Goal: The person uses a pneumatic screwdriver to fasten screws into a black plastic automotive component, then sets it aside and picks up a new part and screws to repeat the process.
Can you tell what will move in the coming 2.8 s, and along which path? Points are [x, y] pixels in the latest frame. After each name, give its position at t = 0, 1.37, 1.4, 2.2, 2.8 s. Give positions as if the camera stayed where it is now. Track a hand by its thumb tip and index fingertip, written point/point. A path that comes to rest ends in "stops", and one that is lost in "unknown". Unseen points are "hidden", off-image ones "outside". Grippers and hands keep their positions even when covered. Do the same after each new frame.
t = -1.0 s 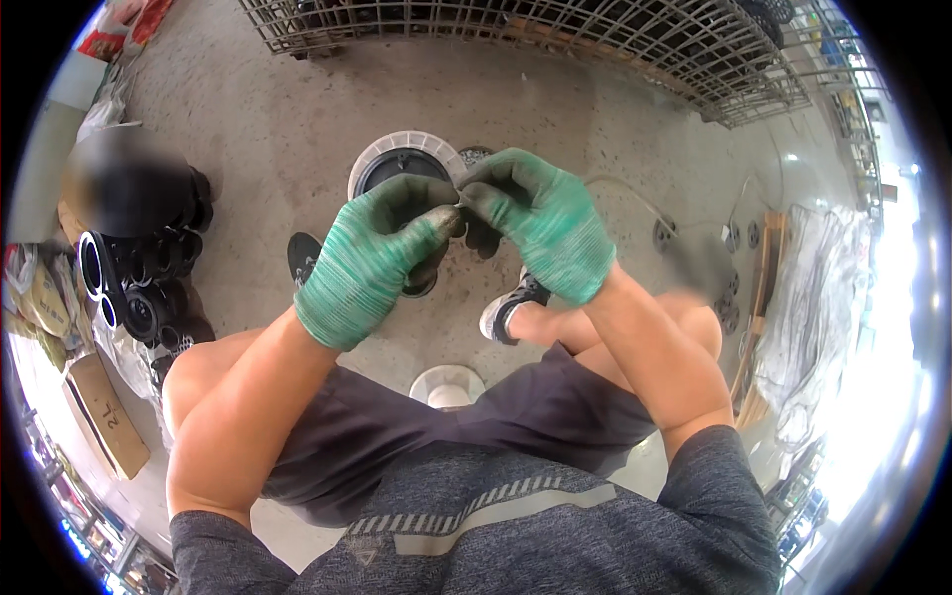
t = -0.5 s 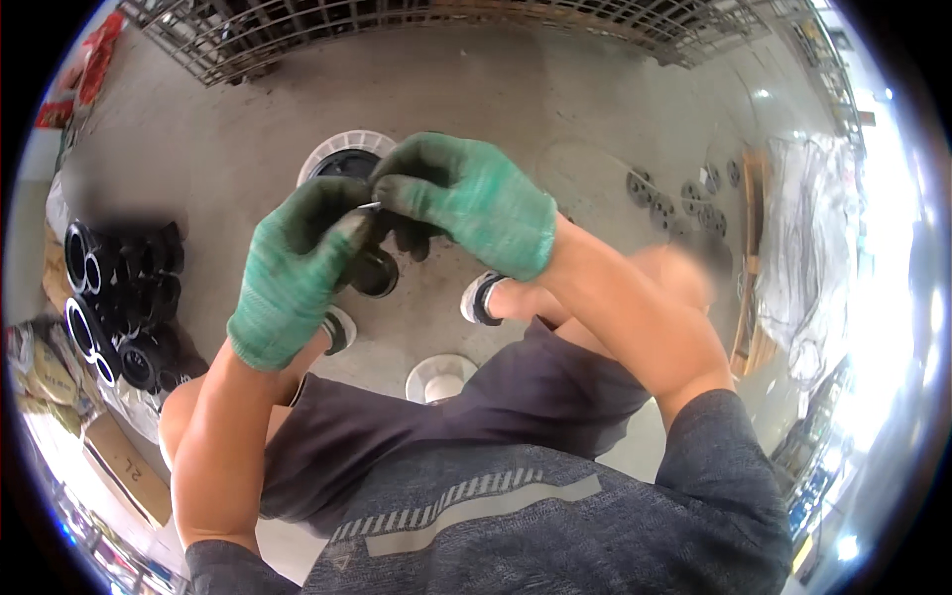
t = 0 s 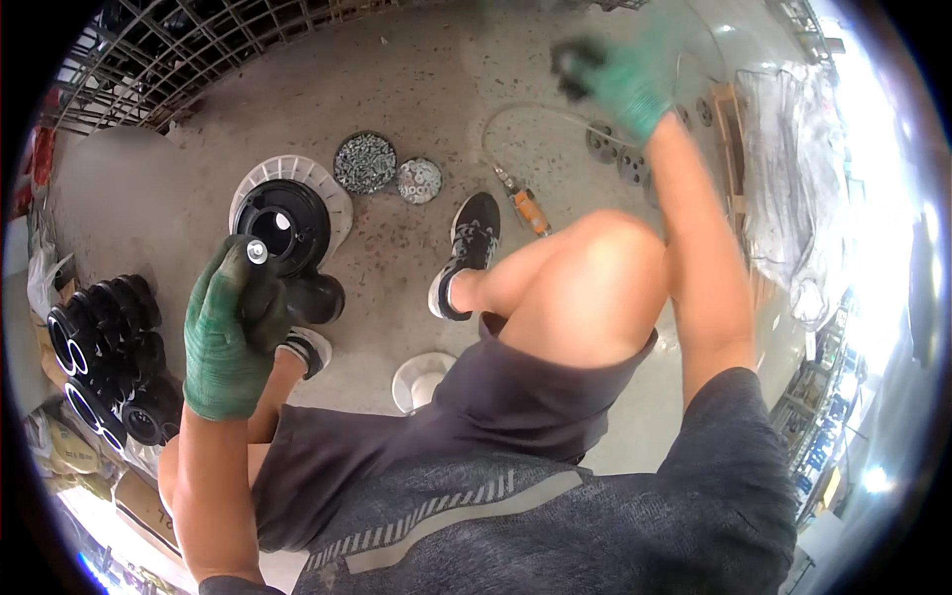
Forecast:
orange pneumatic screwdriver: [528, 208] outside outside [317, 36] [280, 78]
small silver screw with washer: [257, 251] [216, 228] [213, 228] [230, 209] [259, 188]
left hand: [239, 248]/[253, 262] [197, 232]/[205, 262] [199, 232]/[206, 262] [220, 220]/[239, 209] [258, 203]/[253, 190]
right hand: [560, 55]/[551, 52] outside outside outside [250, 49]/[263, 35]

